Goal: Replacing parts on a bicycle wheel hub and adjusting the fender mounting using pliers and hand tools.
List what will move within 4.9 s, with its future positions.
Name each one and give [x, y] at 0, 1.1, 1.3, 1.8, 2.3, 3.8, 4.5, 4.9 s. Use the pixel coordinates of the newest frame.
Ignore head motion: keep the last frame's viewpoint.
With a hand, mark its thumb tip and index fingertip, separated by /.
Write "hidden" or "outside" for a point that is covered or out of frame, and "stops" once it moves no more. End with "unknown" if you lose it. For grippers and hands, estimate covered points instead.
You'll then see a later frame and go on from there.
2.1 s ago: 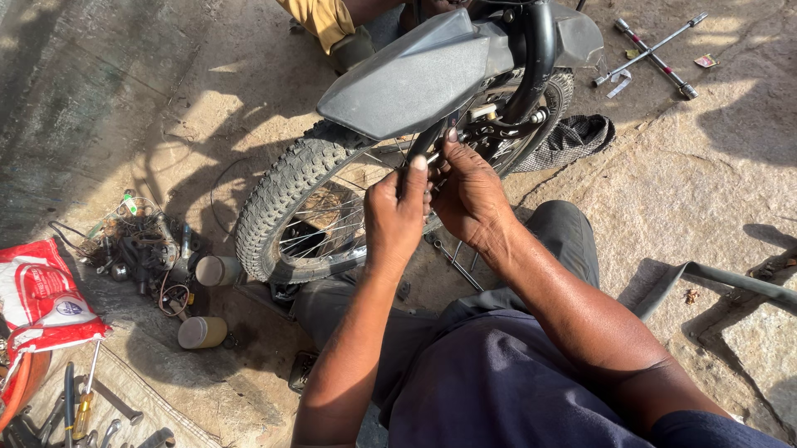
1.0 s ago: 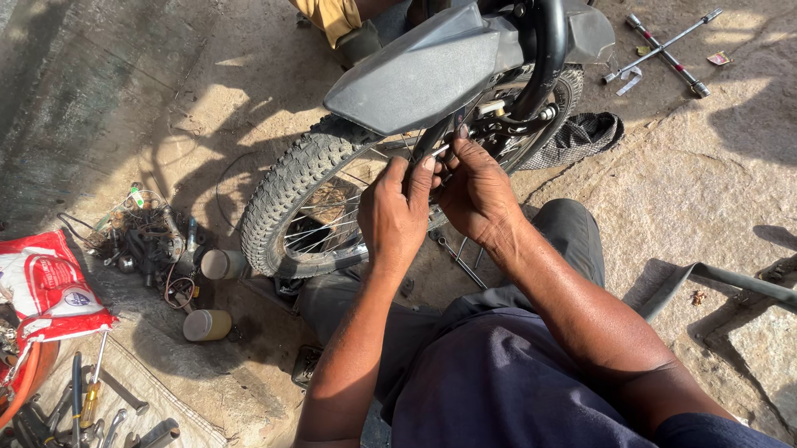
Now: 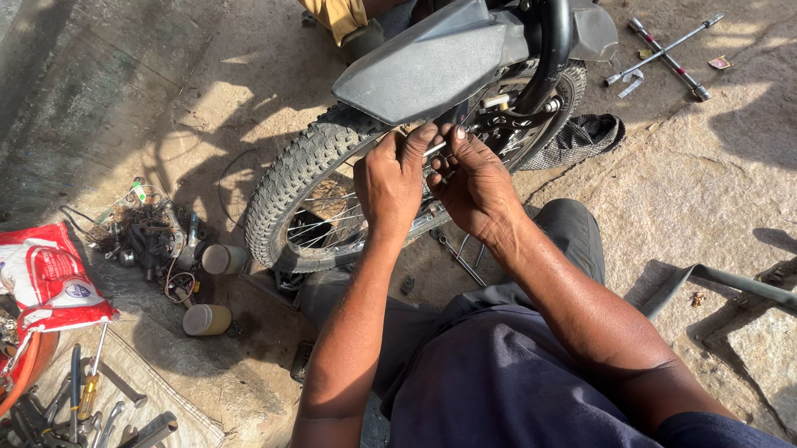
L-shaped hex key: [435, 148] [435, 147] [435, 143] [437, 157] [436, 179] [550, 209] hidden hidden
left hand: [429, 131]/[433, 146] [446, 154]/[426, 165] [406, 134]/[423, 164] [465, 236]/[439, 240] [440, 175]/[432, 161] [507, 143]/[478, 117] [503, 129]/[483, 115] [498, 135]/[480, 121]
right hand: [460, 128]/[446, 133] [471, 126]/[449, 141] [470, 126]/[447, 134] [466, 127]/[457, 141] [456, 137]/[446, 154] [566, 172]/[544, 187] [548, 130]/[538, 147] [541, 140]/[530, 156]

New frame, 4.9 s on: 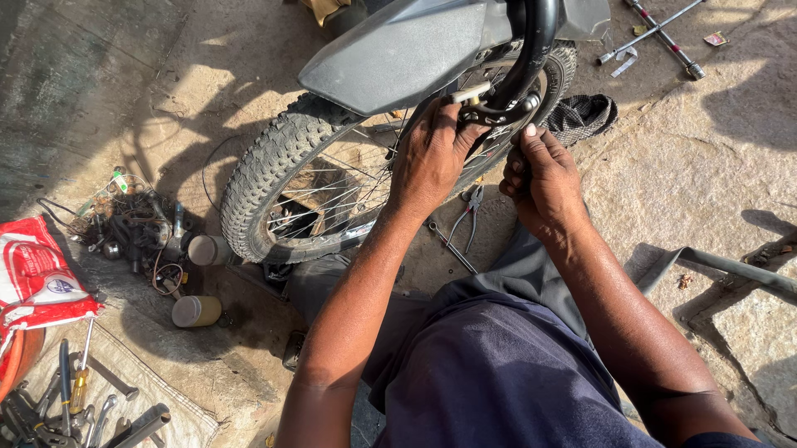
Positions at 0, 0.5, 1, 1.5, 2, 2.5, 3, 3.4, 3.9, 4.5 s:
black brake arm with pale pad: [492, 113] [433, 178] [454, 150] [463, 147] [458, 142] [455, 136] [433, 143] [429, 143] [430, 141] [445, 136]
left hand: [486, 124]/[468, 108] [456, 174]/[450, 149] [446, 145]/[457, 95] [450, 139]/[450, 88] [453, 117]/[461, 101] [453, 117]/[457, 102] [447, 122]/[453, 109] [446, 124]/[460, 130] [443, 122]/[463, 131] [449, 120]/[467, 140]
right hand: [531, 127]/[519, 144] [497, 167]/[486, 182] [488, 174]/[476, 164] [484, 170]/[477, 158] [474, 173]/[468, 162] [477, 173]/[470, 164] [469, 172]/[465, 164] [472, 171]/[469, 163] [473, 171]/[479, 169] [490, 159]/[498, 159]

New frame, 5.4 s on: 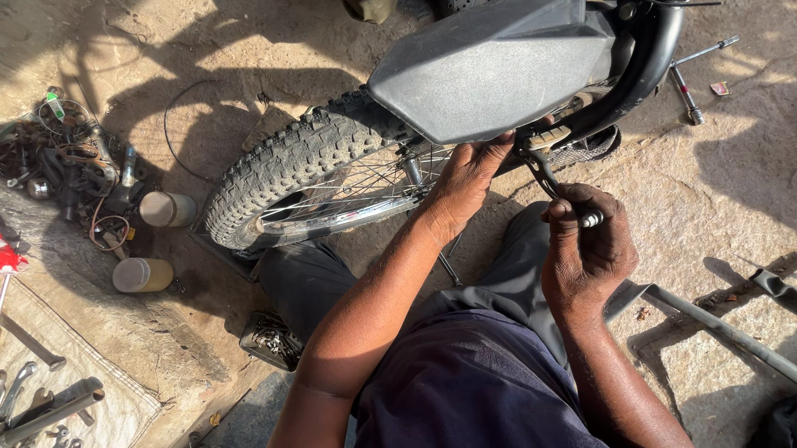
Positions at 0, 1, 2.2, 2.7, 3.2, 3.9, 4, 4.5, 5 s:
black brake arm with pale pad: [544, 177] [524, 182] [540, 171] [552, 164] [560, 162] [569, 148] stops
left hand: [506, 136]/[504, 125] [506, 159]/[502, 154] [502, 146]/[492, 147] [511, 145]/[493, 140] [510, 144]/[520, 140] [489, 144]/[503, 143] [488, 147]/[497, 149] [442, 179]/[474, 165] [390, 234]/[408, 224]
right hand: [559, 206]/[571, 194] [524, 223]/[532, 205] [561, 194]/[583, 173] [574, 183]/[589, 175] [595, 175]/[591, 167] [599, 155]/[608, 143] [591, 172]/[612, 153] [574, 192]/[628, 173] [569, 171]/[620, 163]

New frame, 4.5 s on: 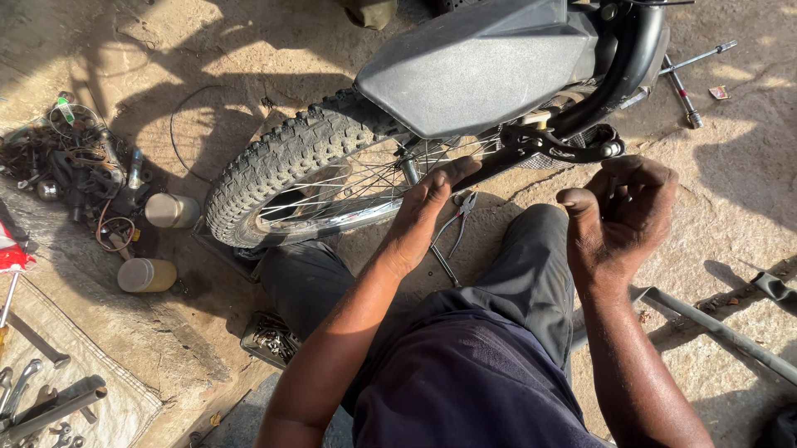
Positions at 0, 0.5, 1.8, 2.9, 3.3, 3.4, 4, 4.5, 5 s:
left hand: [442, 178]/[473, 165] [391, 234]/[409, 225] [267, 209]/[208, 184] [297, 235]/[237, 216] [373, 339]/[317, 319] [372, 358]/[325, 329] [407, 221]/[403, 215] [424, 207]/[432, 202] [426, 203]/[422, 203]
right hand: [568, 188]/[620, 170] [564, 168]/[612, 160] [578, 149]/[595, 138] [479, 225]/[481, 217] [465, 251]/[468, 240] [466, 250]/[469, 238] [466, 222]/[462, 199] unknown

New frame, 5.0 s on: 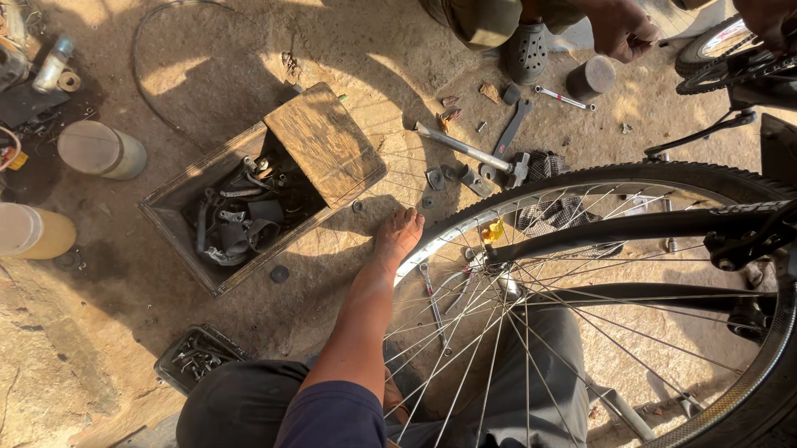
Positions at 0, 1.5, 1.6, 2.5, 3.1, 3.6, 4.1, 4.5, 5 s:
small silver bolt: hidden [374, 275] [370, 280] [425, 327] [639, 398] [658, 414] [660, 408] [661, 384] [709, 281]
left hand: [422, 216]/[415, 213] [394, 300]/[320, 260] [398, 309]/[323, 267] [460, 357]/[410, 334] [623, 411]/[631, 383] [639, 423]/[650, 385] [651, 418]/[646, 382] [656, 399]/[648, 376] [699, 290]/[701, 268]
right hand: [702, 400]/[708, 372] [410, 312]/[410, 308] [411, 315]/[411, 311] [429, 319]/[425, 310] [659, 412]/[657, 394] [680, 438]/[676, 420] [671, 436]/[673, 415] [655, 411]/[676, 383] [629, 394]/[633, 371]

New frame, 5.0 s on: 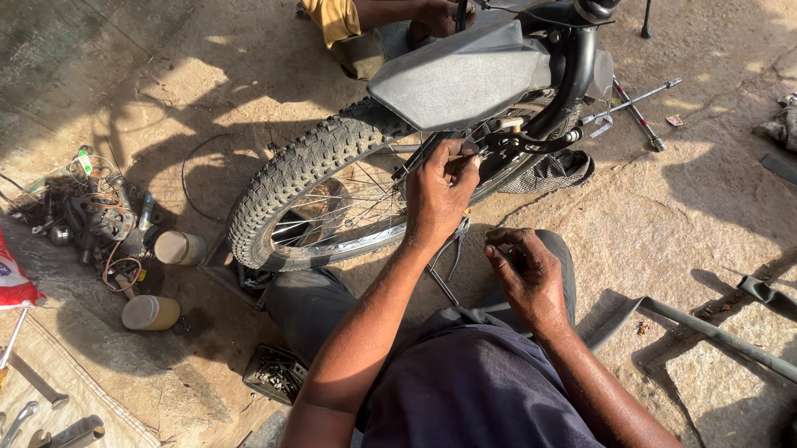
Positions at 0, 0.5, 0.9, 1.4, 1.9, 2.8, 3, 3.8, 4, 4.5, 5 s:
black brake arm with pale pad: [533, 143] [533, 143] [533, 143] [533, 143] [533, 143] [533, 143] [533, 143] [501, 135] stops
left hand: [476, 162]/[471, 150] [478, 155]/[474, 147] [479, 155]/[475, 144] [481, 159]/[480, 144] [479, 157]/[480, 140] [480, 154]/[475, 137] [472, 150]/[471, 139] [455, 142]/[467, 139] stops
right hand: [489, 252]/[491, 238] [491, 258]/[492, 248] [490, 257]/[491, 248] [489, 257]/[489, 248] [490, 256]/[488, 248] [489, 251]/[488, 241] [496, 209]/[498, 194] [478, 177]/[474, 145] [476, 175]/[476, 142] [477, 168]/[482, 138] [476, 165]/[480, 140]

